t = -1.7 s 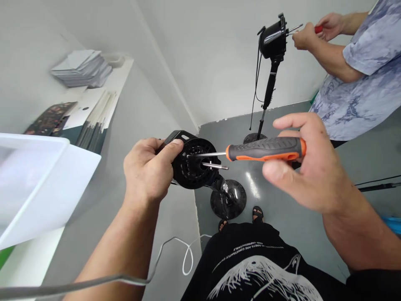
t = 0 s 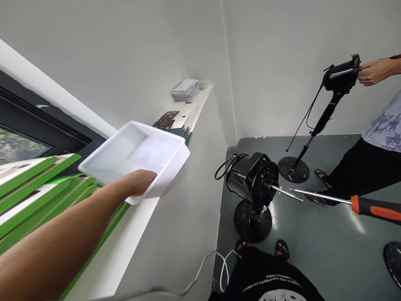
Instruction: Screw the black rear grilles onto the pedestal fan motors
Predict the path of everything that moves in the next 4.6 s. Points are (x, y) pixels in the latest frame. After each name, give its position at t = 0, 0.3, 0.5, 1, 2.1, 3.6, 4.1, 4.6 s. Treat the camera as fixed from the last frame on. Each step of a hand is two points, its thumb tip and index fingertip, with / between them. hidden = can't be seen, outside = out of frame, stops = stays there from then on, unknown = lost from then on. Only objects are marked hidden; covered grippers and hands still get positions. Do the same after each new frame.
orange and gray screwdriver: hidden hidden hidden (376, 261) outside (337, 233) (337, 231) (345, 230)
small silver screw: hidden hidden hidden (264, 228) (305, 250) (290, 201) (290, 203) (288, 204)

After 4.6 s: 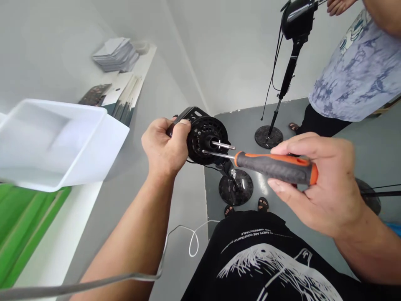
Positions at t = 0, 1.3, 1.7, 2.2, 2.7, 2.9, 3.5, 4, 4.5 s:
orange and gray screwdriver: (259, 164) (257, 150) (258, 154) (256, 153) (259, 160) (258, 155) (258, 151) (260, 156) (260, 154)
right hand: (271, 174)/(284, 150) (272, 164)/(286, 138) (270, 169)/(279, 141) (272, 164)/(278, 150) (271, 171)/(281, 143) (274, 169)/(281, 142) (274, 164)/(283, 142) (274, 168)/(282, 149) (273, 169)/(281, 139)

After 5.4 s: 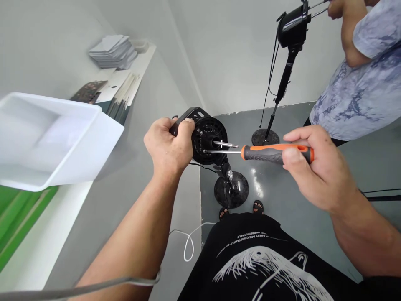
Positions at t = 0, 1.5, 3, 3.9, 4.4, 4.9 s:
right hand: (275, 161)/(285, 143) (272, 164)/(276, 158) (278, 149)/(280, 149) (274, 157)/(278, 146) (276, 161)/(284, 155) (273, 158)/(282, 156)

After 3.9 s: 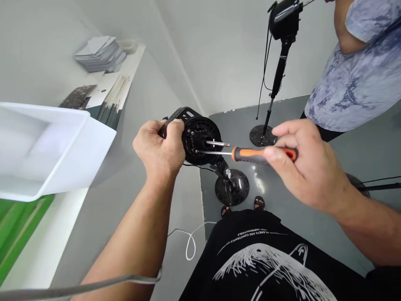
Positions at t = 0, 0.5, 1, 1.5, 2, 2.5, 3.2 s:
orange and gray screwdriver: (248, 155) (250, 153) (249, 154) (246, 165) (248, 162) (250, 155) (248, 155)
right hand: (265, 154)/(269, 143) (267, 159)/(274, 151) (263, 156)/(273, 152) (256, 173)/(262, 165) (264, 174)/(264, 163) (269, 169)/(273, 139) (264, 165)/(264, 150)

